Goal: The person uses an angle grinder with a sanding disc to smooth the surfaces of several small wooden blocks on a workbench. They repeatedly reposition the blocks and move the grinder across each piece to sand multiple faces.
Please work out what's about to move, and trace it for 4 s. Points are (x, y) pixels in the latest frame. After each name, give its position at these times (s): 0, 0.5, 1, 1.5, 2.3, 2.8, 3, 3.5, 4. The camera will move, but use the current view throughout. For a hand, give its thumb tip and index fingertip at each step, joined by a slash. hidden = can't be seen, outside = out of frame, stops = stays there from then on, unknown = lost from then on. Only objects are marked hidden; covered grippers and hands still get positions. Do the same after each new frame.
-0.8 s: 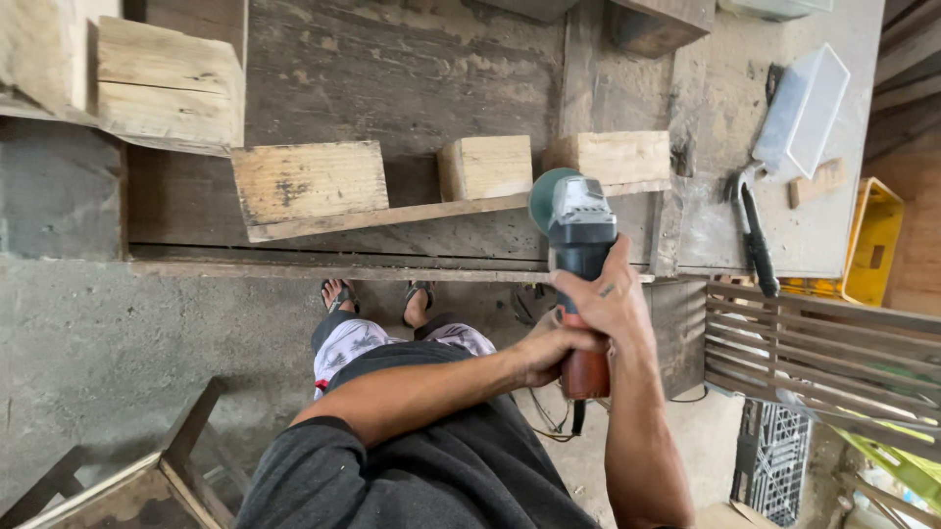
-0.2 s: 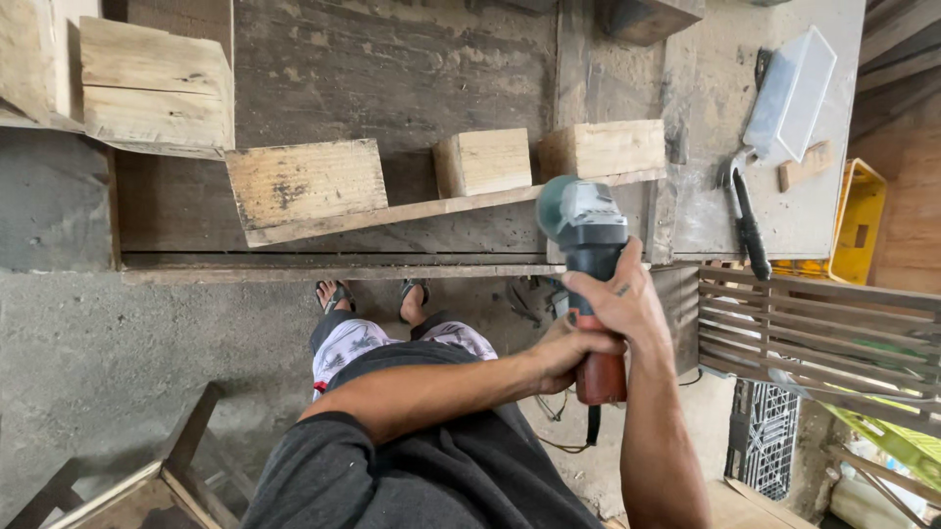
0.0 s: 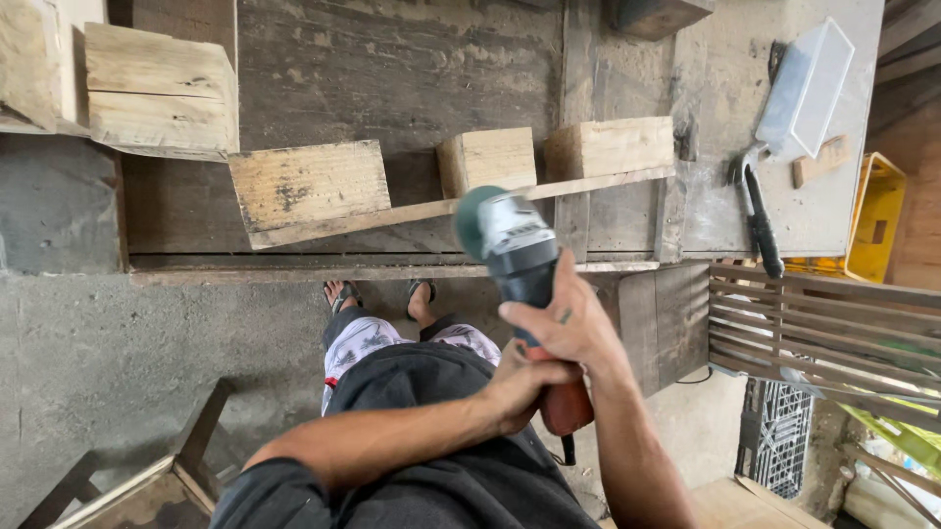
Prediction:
orange and black angle grinder with green sanding disc: (531, 297) (559, 292) (575, 289) (579, 286) (577, 267) (599, 244) (571, 231) (553, 231) (540, 235)
left hand: (574, 370)/(574, 345) (595, 367)/(593, 338) (609, 363)/(605, 339) (611, 358)/(605, 329) (601, 340)/(601, 316) (624, 319)/(626, 296) (592, 302)/(597, 278) (577, 308)/(585, 282) (573, 312)/(579, 284)
right hand: (511, 310)/(547, 257) (535, 302)/(573, 258) (553, 296)/(597, 252) (555, 291)/(599, 257) (553, 272)/(600, 236) (576, 252)/(625, 212) (546, 235)/(597, 196) (531, 245)/(574, 204) (518, 254)/(560, 203)

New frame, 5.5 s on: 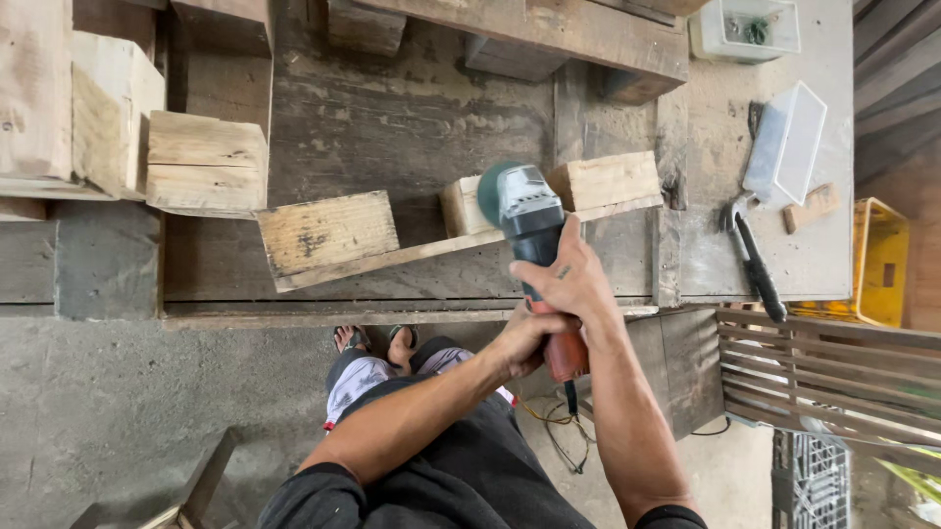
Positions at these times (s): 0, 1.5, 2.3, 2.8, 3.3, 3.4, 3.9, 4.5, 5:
orange and black angle grinder with green sanding disc: (543, 262) (551, 236) (574, 307) (576, 313) (574, 305) (569, 286) (509, 287) (461, 337) (440, 360)
left hand: (569, 323)/(572, 296) (580, 286)/(580, 265) (597, 378)/(600, 363) (599, 382)/(602, 364) (598, 374)/(601, 357) (592, 353)/(597, 335) (544, 362)/(549, 327) (501, 417)/(510, 369) (473, 449)/(485, 412)
right hand: (515, 265)/(563, 222) (525, 241)/(566, 196) (555, 309)/(596, 278) (552, 308)/(600, 283) (554, 301)/(598, 279) (548, 282)/(592, 269) (487, 305)/(524, 241) (436, 360)/(478, 286) (409, 380)/(455, 328)

